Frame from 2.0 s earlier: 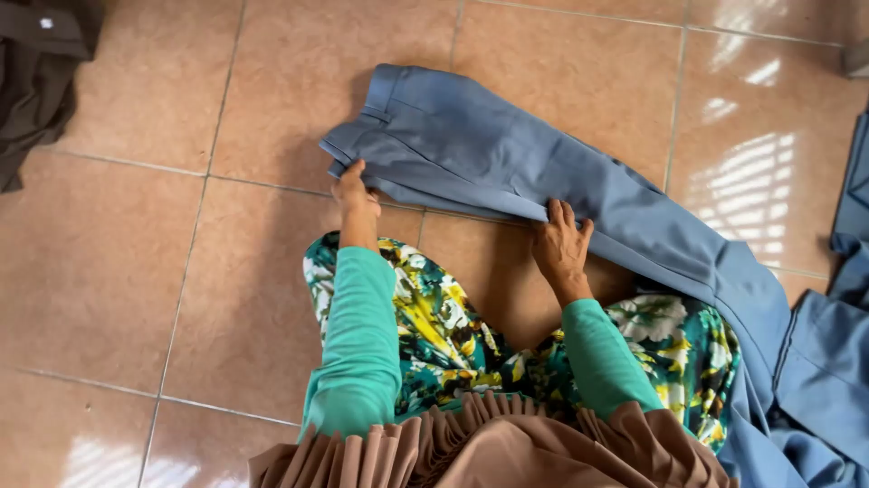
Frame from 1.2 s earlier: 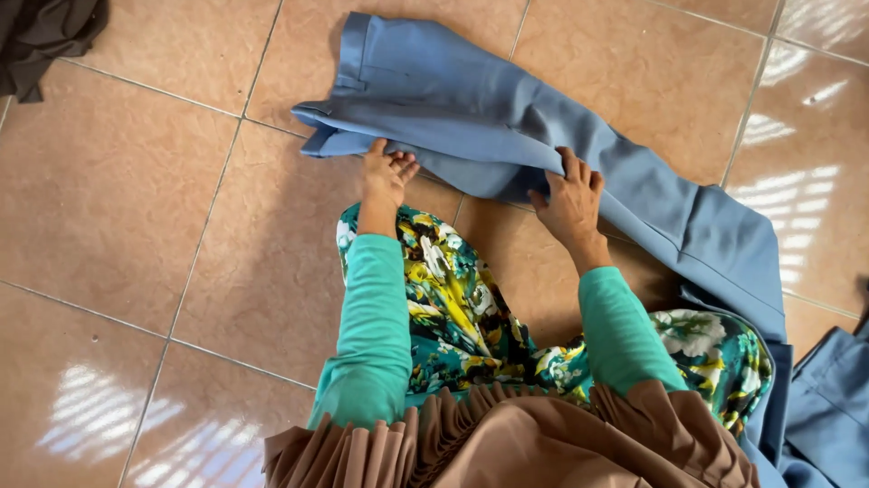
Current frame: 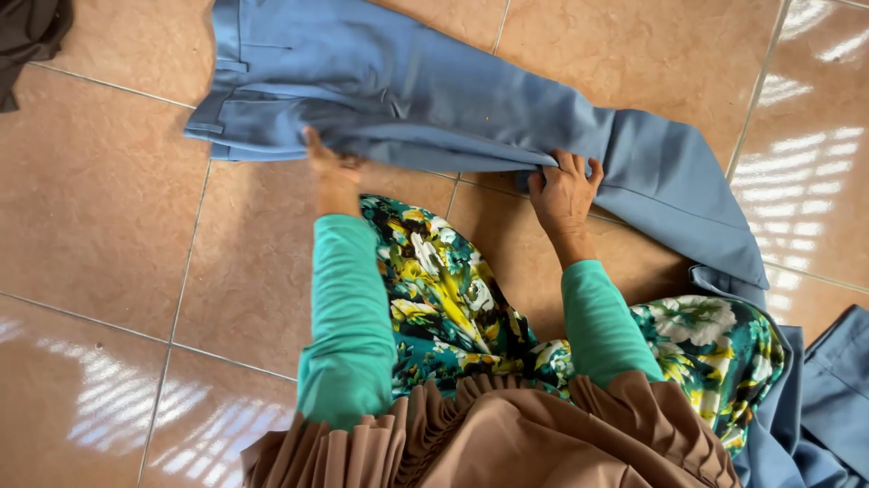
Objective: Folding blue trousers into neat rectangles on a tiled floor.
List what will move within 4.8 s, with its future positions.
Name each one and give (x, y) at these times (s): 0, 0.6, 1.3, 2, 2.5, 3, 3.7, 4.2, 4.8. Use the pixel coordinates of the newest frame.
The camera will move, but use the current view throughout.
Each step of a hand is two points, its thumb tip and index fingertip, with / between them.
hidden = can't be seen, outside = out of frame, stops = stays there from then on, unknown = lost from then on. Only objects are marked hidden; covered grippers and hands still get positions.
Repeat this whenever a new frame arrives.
blue trousers: (489, 108) (485, 130) (447, 121) (426, 88) (410, 101) (405, 110) (427, 119) (427, 117) (448, 107)
left hand: (303, 118)/(337, 139) (383, 143)/(386, 162) (315, 106)/(352, 115) (362, 75)/(408, 104) (318, 91)/(326, 104) (320, 127)/(325, 144) (396, 139)/(391, 171) (412, 151)/(400, 165) (398, 111)/(381, 109)
right hand: (536, 176)/(543, 175) (624, 206)/(613, 203) (649, 171)/(663, 157) (555, 173)/(568, 132) (672, 109)/(662, 86) (598, 139)/(631, 149) (682, 163)/(700, 149) (620, 91)/(635, 100) (795, 105)/outside

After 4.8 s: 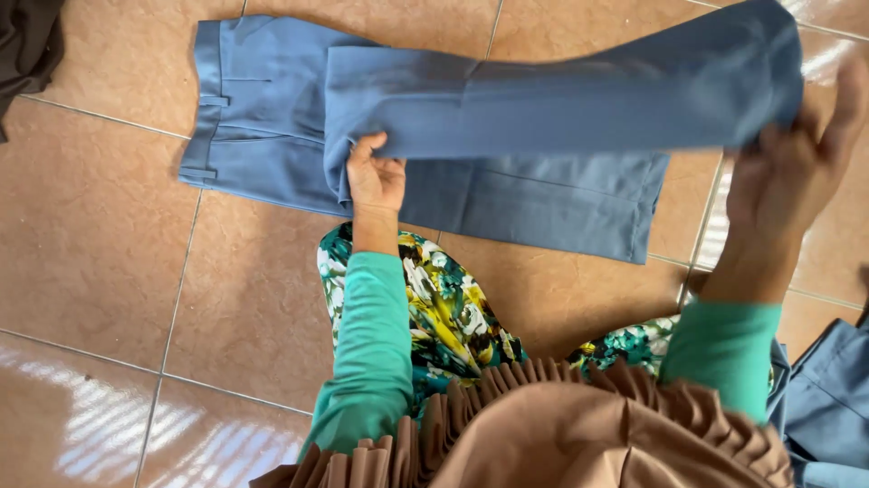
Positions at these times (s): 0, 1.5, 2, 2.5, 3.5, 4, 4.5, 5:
blue trousers: (434, 136) (444, 153) (554, 187) (597, 184) (514, 170) (623, 196) (583, 191) (572, 196)
left hand: (386, 138)/(369, 136) (411, 178)/(389, 180) (462, 196)/(450, 243) (666, 300)/(682, 277) (505, 212)/(508, 189) (583, 248)/(601, 206) (511, 164)/(505, 180) (504, 233)/(465, 216)
right hand: (768, 133)/(855, 67) (686, 219)/(692, 219) outside/(868, 267) outside (684, 224)/(694, 225) (827, 206)/(824, 201) (581, 198)/(583, 184) (601, 242)/(629, 211)

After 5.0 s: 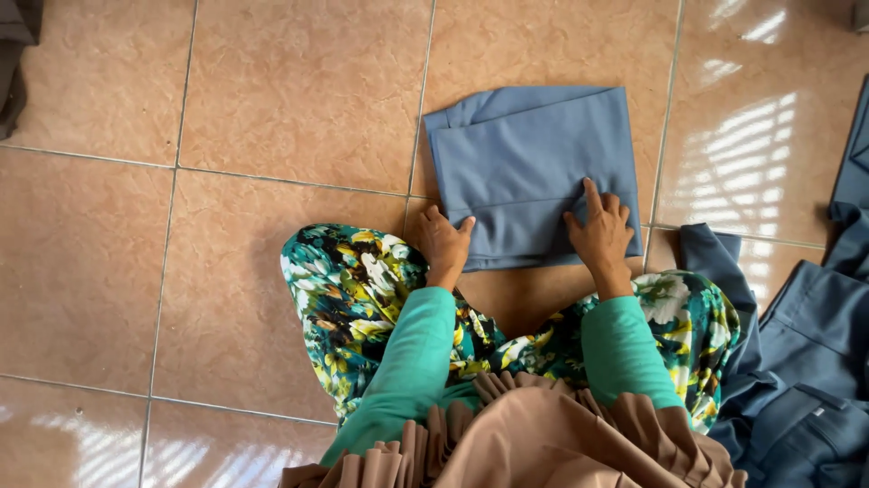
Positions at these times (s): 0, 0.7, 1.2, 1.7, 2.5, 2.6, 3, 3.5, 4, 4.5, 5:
blue trousers: (532, 176) (472, 186) (486, 159) (482, 162) (313, 179) (231, 198) (204, 241) stops
left hand: (472, 221)/(434, 209) (433, 225)/(429, 213) (503, 145)/(493, 124) (485, 223)/(481, 226) (239, 227)/(228, 219) (166, 262)/(157, 256) (238, 342)/(211, 371) (266, 215)/(224, 205) (324, 167)/(287, 152) (557, 177)/(538, 144) (754, 271)/(758, 235)
right hand: (566, 218)/(588, 184) (494, 288)/(503, 216) (532, 215)/(525, 215) (530, 217)/(527, 221) (390, 87)/(398, 74) (303, 88)/(312, 66) (306, 174)/(322, 147) (293, 206)/(283, 169) (351, 181)/(354, 140) (578, 191)/(599, 161) (831, 294)/outside

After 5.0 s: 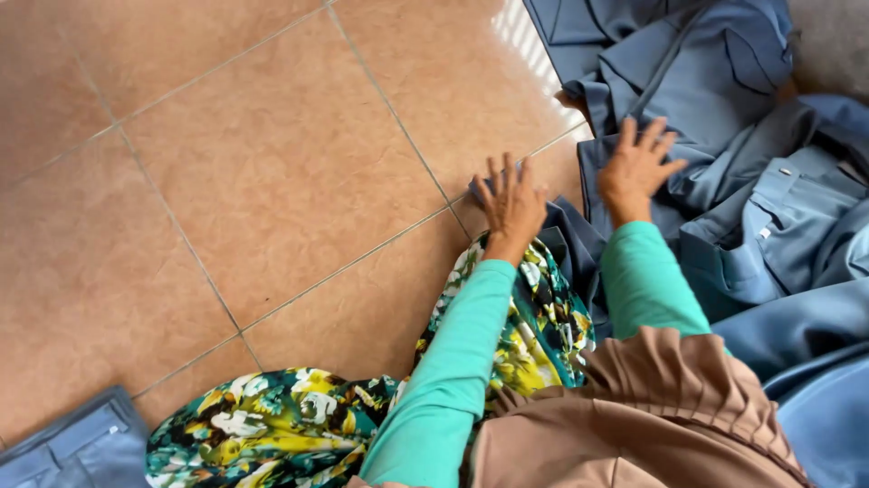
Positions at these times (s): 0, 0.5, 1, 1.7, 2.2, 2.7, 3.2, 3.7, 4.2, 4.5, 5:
blue trousers: (699, 88) (702, 88) (557, 149) (476, 177) (416, 210) (383, 200) (249, 175) (295, 217) (279, 233) (247, 272) (229, 280)
left hand: (542, 189)/(524, 160) (565, 179)/(556, 167) (449, 175)/(410, 164) (347, 193)/(322, 184) (283, 199)/(304, 214) (187, 217)/(221, 216) (26, 263)/(64, 241) (191, 333)/(209, 336) (233, 289)/(264, 285) (175, 350)/(199, 334) (210, 317)/(248, 306)
right hand: (617, 158)/(626, 124) (639, 133)/(639, 130) (469, 206)/(458, 201) (429, 142)/(429, 131) (421, 206)/(426, 193) (457, 167)/(452, 160) (414, 151)/(395, 143) (371, 244)/(364, 240) (367, 270)/(360, 265) (366, 292)/(356, 283) (369, 275)/(350, 268)

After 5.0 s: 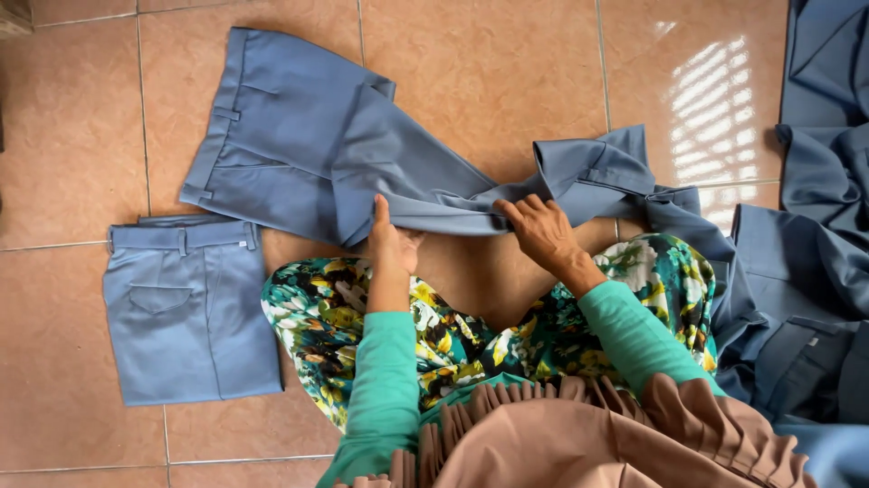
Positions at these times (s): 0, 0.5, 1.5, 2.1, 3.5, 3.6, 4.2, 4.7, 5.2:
blue trousers: (407, 165) (383, 137) (389, 144) (397, 144) (423, 165) (430, 167) (628, 174) (477, 155) (463, 159)
left hand: (378, 189)/(394, 199) (315, 126)/(353, 123) (380, 214)/(347, 213) (346, 182)/(345, 191) (415, 216)/(407, 225) (420, 203)/(410, 195) (628, 224)/(627, 191) (433, 177)/(443, 181) (434, 210)/(420, 184)
right hand: (514, 222)/(503, 207) (549, 165)/(545, 147) (568, 137)/(576, 121) (581, 101)/(591, 102) (567, 186)/(585, 165) (589, 172)/(596, 151) outside (534, 180)/(534, 139) (611, 188)/(632, 163)

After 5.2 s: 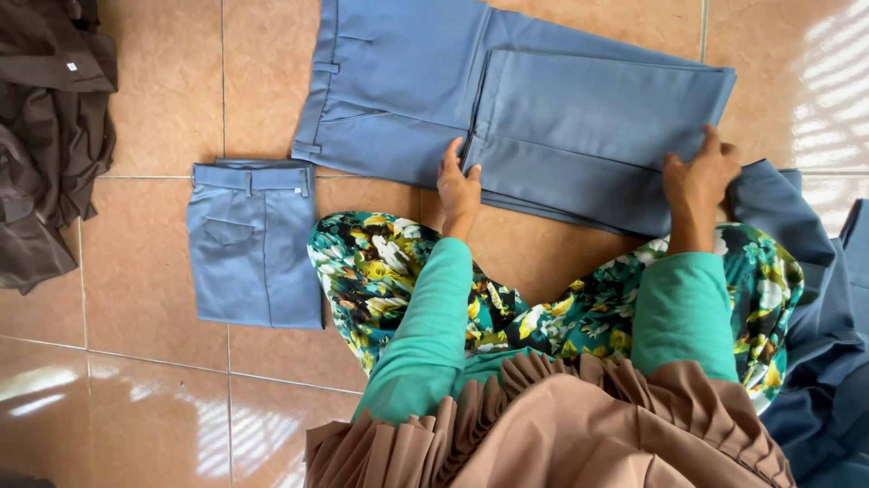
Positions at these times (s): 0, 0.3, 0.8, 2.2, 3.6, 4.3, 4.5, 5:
blue trousers: (509, 115) (499, 117) (523, 128) (490, 107) (243, 243) (251, 244) (255, 245) (234, 239)
left hand: (474, 168)/(462, 140) (474, 174)/(477, 152) (471, 156)/(478, 142) (461, 139)/(466, 119) (257, 323)/(257, 326) (256, 327)/(249, 338) (276, 323)/(263, 337) (262, 272)/(225, 269)
right hand: (676, 159)/(707, 131) (662, 161)/(681, 144) (575, 89)/(606, 53) (529, 177)/(510, 179) (284, 194)/(302, 162) (308, 185)/(326, 155) (322, 190)/(338, 151) (307, 194)/(286, 150)

